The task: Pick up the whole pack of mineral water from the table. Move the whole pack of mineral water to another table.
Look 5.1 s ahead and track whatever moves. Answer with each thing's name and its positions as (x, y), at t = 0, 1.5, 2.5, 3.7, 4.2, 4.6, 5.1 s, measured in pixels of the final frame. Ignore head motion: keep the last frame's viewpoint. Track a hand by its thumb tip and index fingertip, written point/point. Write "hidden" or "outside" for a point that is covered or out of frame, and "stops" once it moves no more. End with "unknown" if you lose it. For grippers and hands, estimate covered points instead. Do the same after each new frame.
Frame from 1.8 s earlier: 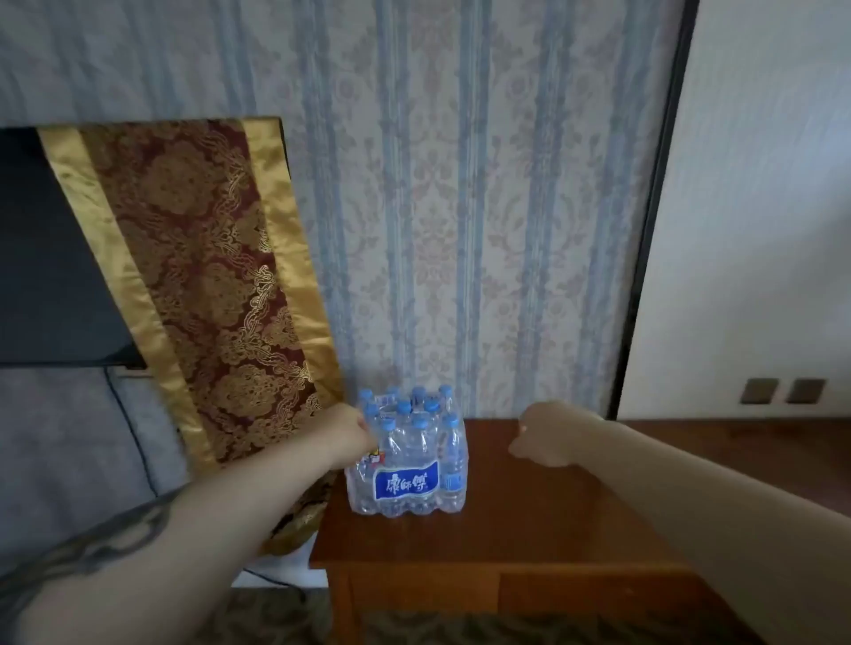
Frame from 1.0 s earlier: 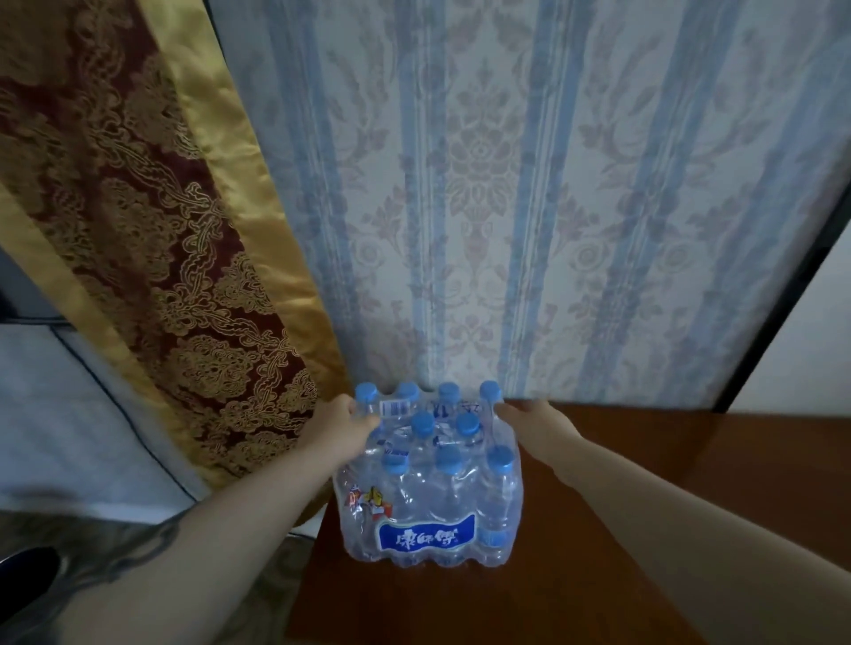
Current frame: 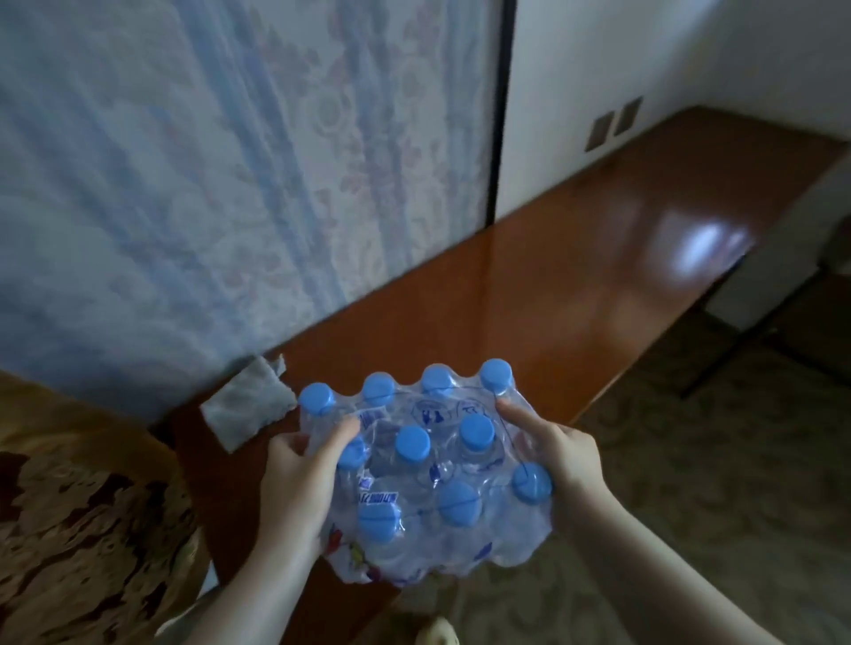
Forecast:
shrink-wrapped pack of water bottles: (425, 472) hidden hidden hidden hidden hidden outside
water bottle with blue cap: (415, 460) hidden hidden hidden hidden hidden outside
water bottle with blue cap: (473, 450) hidden hidden hidden hidden hidden outside

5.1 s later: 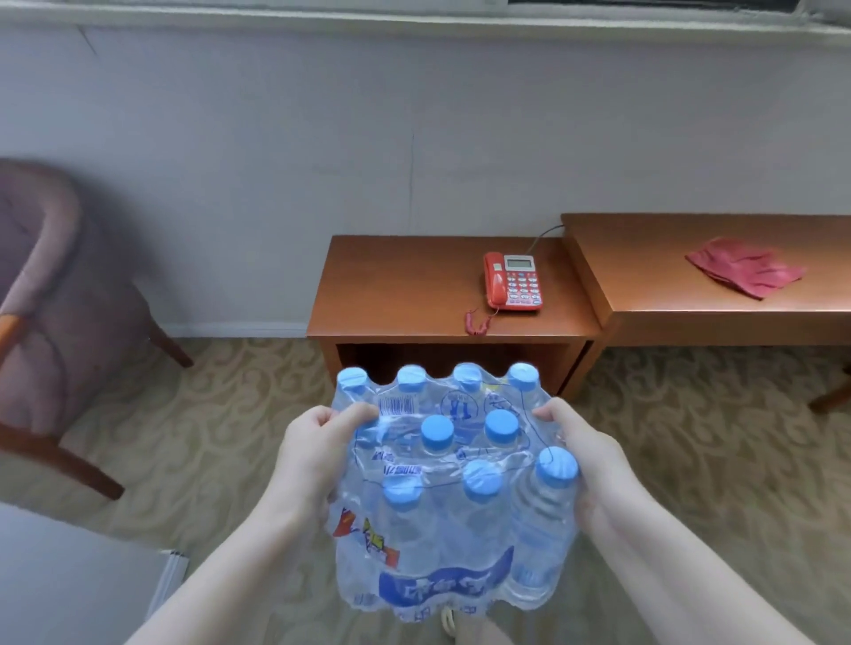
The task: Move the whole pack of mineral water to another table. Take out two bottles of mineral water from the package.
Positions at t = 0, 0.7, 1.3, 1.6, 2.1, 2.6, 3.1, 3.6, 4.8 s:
shrink-wrapped pack of water bottles: (452, 489) (424, 311) (383, 244) (386, 257) stops
water bottle with blue cap: (437, 459) (413, 284) (375, 231) (379, 245) (380, 243) (380, 243) (380, 246) (368, 217) (469, 98)
water bottle with blue cap: (497, 453) (447, 275) (399, 225) (403, 240) (404, 243) (404, 243) (402, 246) (393, 217) (501, 101)
left hand: (373, 406)/(341, 429) (374, 258)/(357, 272) (348, 213)/(336, 220) (354, 227)/(342, 233) (352, 234)/(341, 228) (381, 241)/(376, 232) (385, 242)/(377, 235) (375, 205)/(367, 201) (498, 63)/(481, 62)
right hand: (527, 414)/(516, 432) (460, 258)/(461, 277) (421, 217)/(419, 234) (423, 234)/(424, 251) (424, 230)/(437, 231) (402, 240)/(402, 230) (396, 242)/(403, 232) (390, 210)/(396, 198) (502, 67)/(521, 61)

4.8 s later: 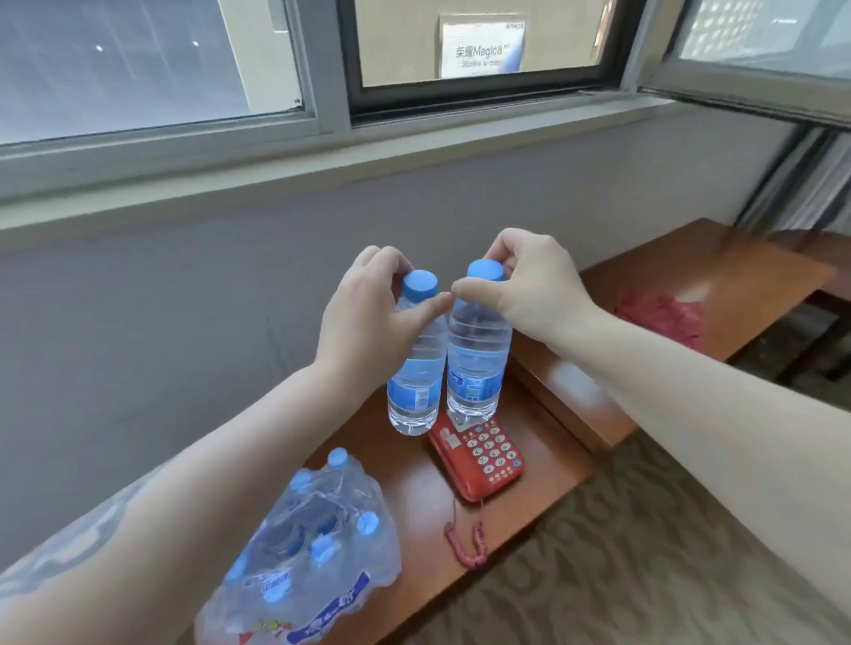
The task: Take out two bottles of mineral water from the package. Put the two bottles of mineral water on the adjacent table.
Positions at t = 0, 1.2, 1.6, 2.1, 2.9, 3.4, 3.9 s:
water bottle with blue cap: (418, 356) outside outside outside outside outside (775, 180)
water bottle with blue cap: (477, 346) outside outside outside outside outside (791, 177)
left hand: (452, 291)/(410, 284) outside outside outside outside outside (773, 165)/(760, 167)
right hand: (451, 285)/(488, 275) outside outside outside outside outside (784, 166)/(782, 163)

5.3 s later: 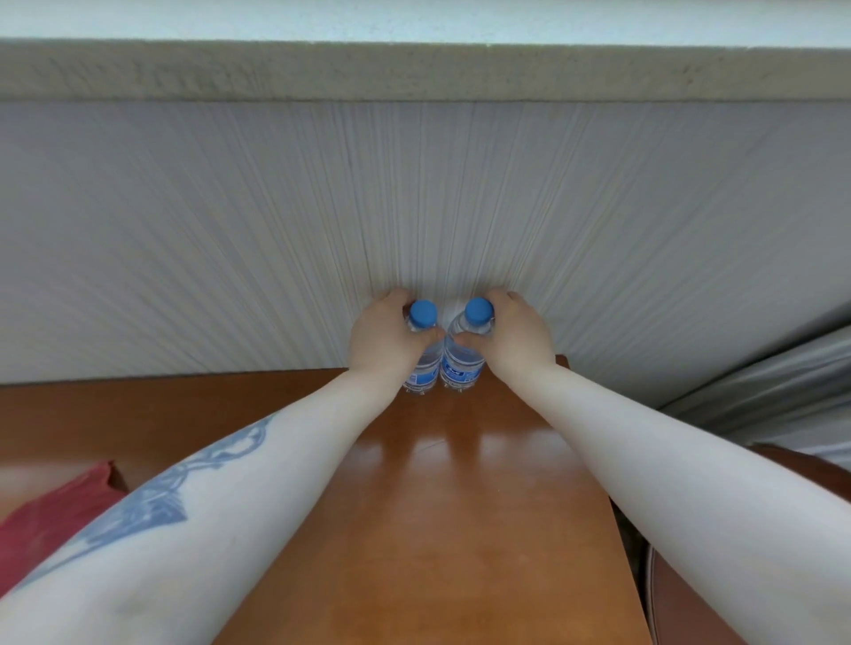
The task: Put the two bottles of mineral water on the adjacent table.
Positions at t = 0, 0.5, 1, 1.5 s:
left hand: (441, 327)/(416, 304) (427, 332)/(429, 289) (422, 343)/(408, 310) (418, 341)/(401, 307)

